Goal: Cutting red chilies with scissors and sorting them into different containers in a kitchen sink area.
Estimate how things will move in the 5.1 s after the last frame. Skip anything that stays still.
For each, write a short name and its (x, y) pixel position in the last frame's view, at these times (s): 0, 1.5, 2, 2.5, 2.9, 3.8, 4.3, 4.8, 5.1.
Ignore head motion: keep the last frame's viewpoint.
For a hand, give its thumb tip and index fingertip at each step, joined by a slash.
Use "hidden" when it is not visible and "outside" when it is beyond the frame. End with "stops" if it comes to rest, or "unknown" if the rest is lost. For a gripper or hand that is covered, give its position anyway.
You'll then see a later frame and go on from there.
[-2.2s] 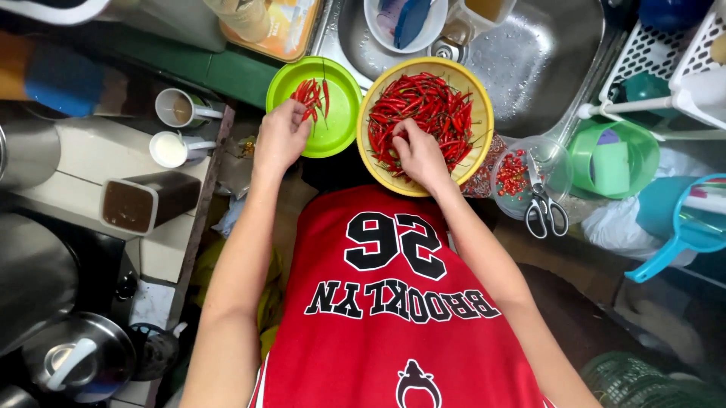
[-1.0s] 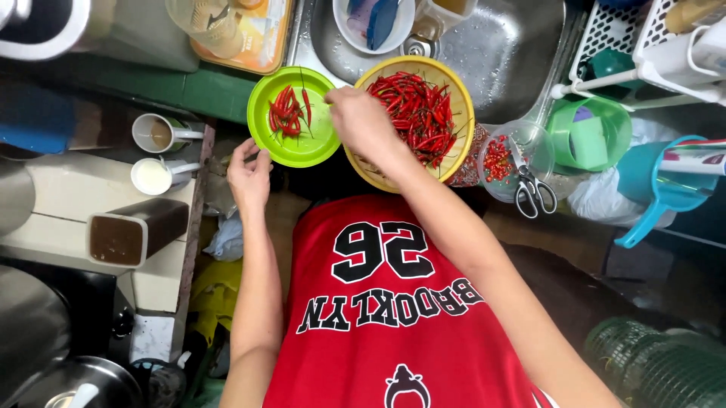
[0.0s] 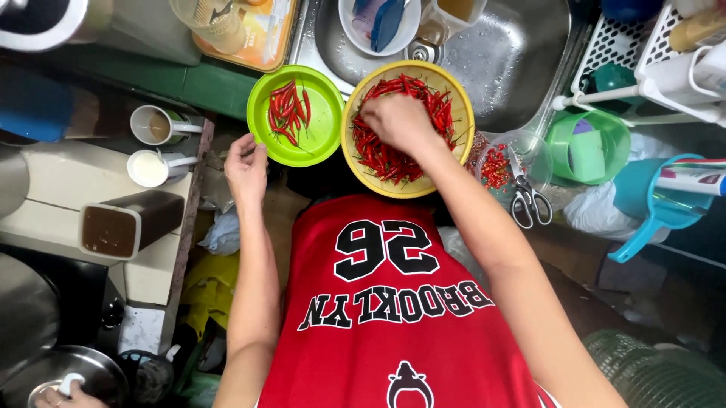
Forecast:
red chili pepper: hidden hidden hidden hidden (368, 89) (319, 99) stops
long red chili pepper: hidden hidden hidden hidden hidden hidden (351, 83) (301, 139) (301, 139)
left hand: (260, 145)/(251, 136) (342, 142)/(332, 111) (297, 131)/(289, 111) (339, 138)/(333, 118) (310, 139)/(305, 123) (303, 141)/(298, 126) (299, 138)/(294, 123) (352, 140)/(360, 129) (378, 134)/(385, 130)
right hand: (366, 119)/(368, 119) (385, 108)/(390, 106) (391, 123)/(389, 118) (387, 133)/(391, 123) (369, 102)/(371, 91) (404, 103)/(397, 85) (362, 88)/(345, 78) (394, 121)/(389, 119) (400, 105)/(403, 100)

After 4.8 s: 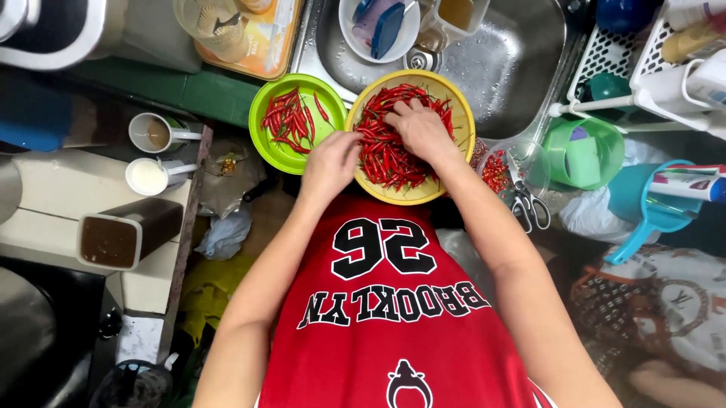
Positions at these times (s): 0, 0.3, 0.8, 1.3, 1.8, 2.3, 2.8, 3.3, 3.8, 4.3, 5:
left hand: (357, 148)/(365, 138) (381, 141)/(387, 137) (310, 126)/(297, 111) (375, 145)/(381, 141) (378, 132)/(382, 119) (292, 136)/(287, 125) (279, 135)/(270, 119) (370, 138)/(379, 135) (376, 127)/(383, 127) (298, 131)/(300, 120) (321, 156)/(321, 140)
right hand: (397, 129)/(392, 126) (403, 113)/(406, 108) (383, 82)/(379, 74) (384, 166)/(393, 158) (399, 156)/(401, 156) (399, 150)/(402, 150) (370, 114)/(362, 100) (415, 151)/(413, 141) (418, 141)/(414, 137) (395, 123)/(395, 125) (391, 130)/(384, 132)

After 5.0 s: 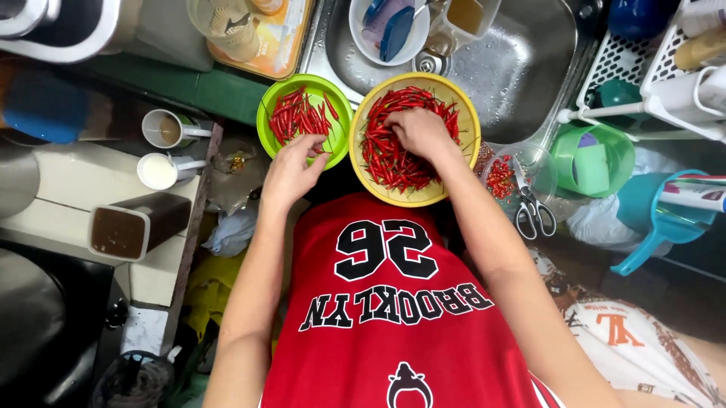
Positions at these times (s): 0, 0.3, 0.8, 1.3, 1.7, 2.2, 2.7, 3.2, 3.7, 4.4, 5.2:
left hand: (325, 155)/(326, 139) (333, 152)/(333, 137) (285, 138)/(280, 127) (280, 146)/(274, 136) (288, 142)/(284, 132) (360, 142)/(364, 128) (417, 102)/(430, 104) (426, 99)/(431, 96) (435, 107)/(435, 100) (394, 133)/(395, 122) (356, 144)/(356, 135)
right hand: (396, 132)/(389, 133) (397, 138)/(391, 125) (392, 105)/(386, 106) (408, 103)/(412, 98) (340, 117)/(347, 101) (442, 109)/(445, 97) (460, 167)/(459, 157) (472, 164)/(471, 157) (478, 161)/(476, 153) (447, 135)/(444, 131) (414, 137)/(414, 132)

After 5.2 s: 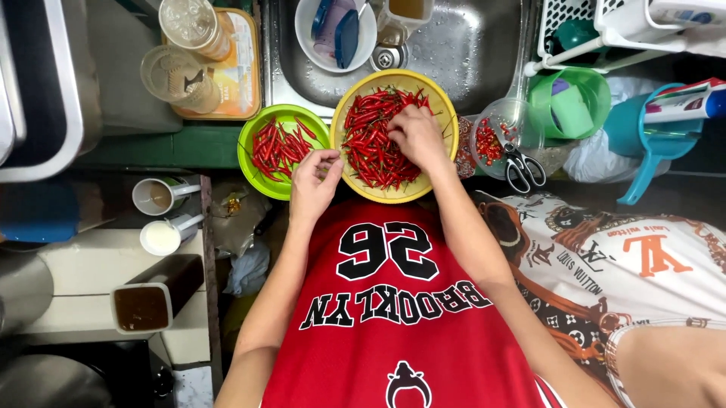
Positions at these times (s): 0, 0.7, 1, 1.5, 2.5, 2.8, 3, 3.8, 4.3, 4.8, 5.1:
red chili pepper: hidden hidden hidden hidden (360, 121) (387, 122) (384, 123) (367, 135) (303, 145) hidden hidden
left hand: (340, 162)/(338, 153) (329, 170)/(327, 161) (326, 175)/(324, 166) (333, 173)/(331, 165) (327, 172)/(325, 164) (351, 156)/(341, 139) (378, 140)/(366, 119) (366, 149)/(366, 133) (305, 158)/(302, 143) (309, 178)/(297, 155) (339, 175)/(336, 158)
right hand: (392, 137)/(391, 132) (362, 156)/(359, 142) (354, 147)/(357, 141) (353, 143)/(356, 135) (359, 127)/(360, 123) (382, 113)/(385, 104) (381, 119)/(384, 113) (377, 123)/(378, 112) (362, 132)/(353, 113) (427, 123)/(423, 118) (417, 131)/(422, 128)

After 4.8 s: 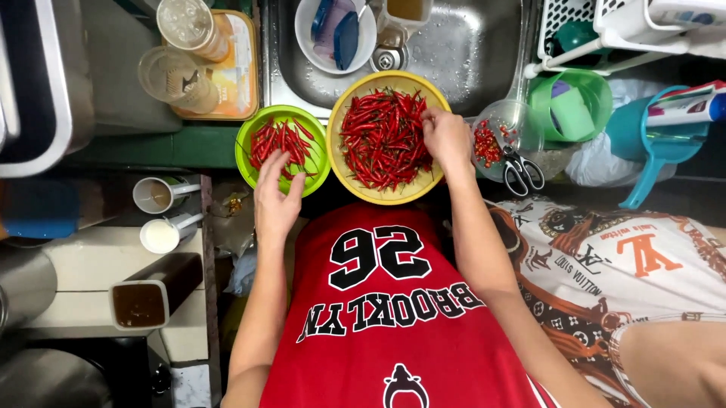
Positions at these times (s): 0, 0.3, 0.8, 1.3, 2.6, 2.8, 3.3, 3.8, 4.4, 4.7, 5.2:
left hand: (303, 175)/(290, 152) (333, 173)/(330, 156) (332, 169)/(328, 154) (366, 131)/(372, 122) (358, 130)/(346, 121) (308, 137)/(300, 130) (272, 172)/(266, 148) (246, 183)/(235, 169) (362, 142)/(360, 136) (369, 131)/(364, 135) (374, 129)/(370, 127)
right hand: (424, 122)/(421, 117) (415, 130)/(420, 127) (405, 140)/(399, 136) (399, 143)/(394, 137) (406, 119)/(407, 114) (396, 116)/(401, 111) (378, 138)/(379, 133) (340, 119)/(335, 112) (518, 172)/(516, 160) (520, 174)/(517, 160) (526, 174)/(524, 157)

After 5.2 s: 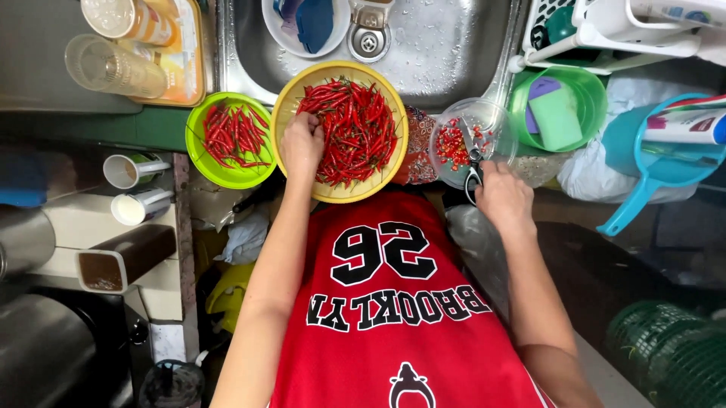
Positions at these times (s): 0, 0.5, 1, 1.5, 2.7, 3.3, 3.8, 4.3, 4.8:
black-handled scissors: (475, 159) (476, 164) (476, 181) (465, 193) (474, 179) (471, 179) (470, 185) (464, 182) (471, 188)
red chili pepper with stem: hidden hidden hidden hidden hidden hidden hidden (373, 122) (464, 140)
left hand: (319, 127)/(317, 124) (315, 122)/(315, 120) (263, 138)/(273, 138) (214, 179)/(218, 174) (273, 128)/(272, 122) (355, 116)/(345, 101) (350, 118)/(340, 85) (367, 127)/(364, 121) (450, 142)/(453, 136)
right hand: (478, 189)/(482, 169) (470, 185)/(485, 167) (487, 201)/(486, 195) (459, 229)/(454, 189) (477, 196)/(468, 177) (474, 193)/(470, 175) (473, 202)/(469, 180) (464, 204)/(461, 180) (482, 203)/(468, 197)

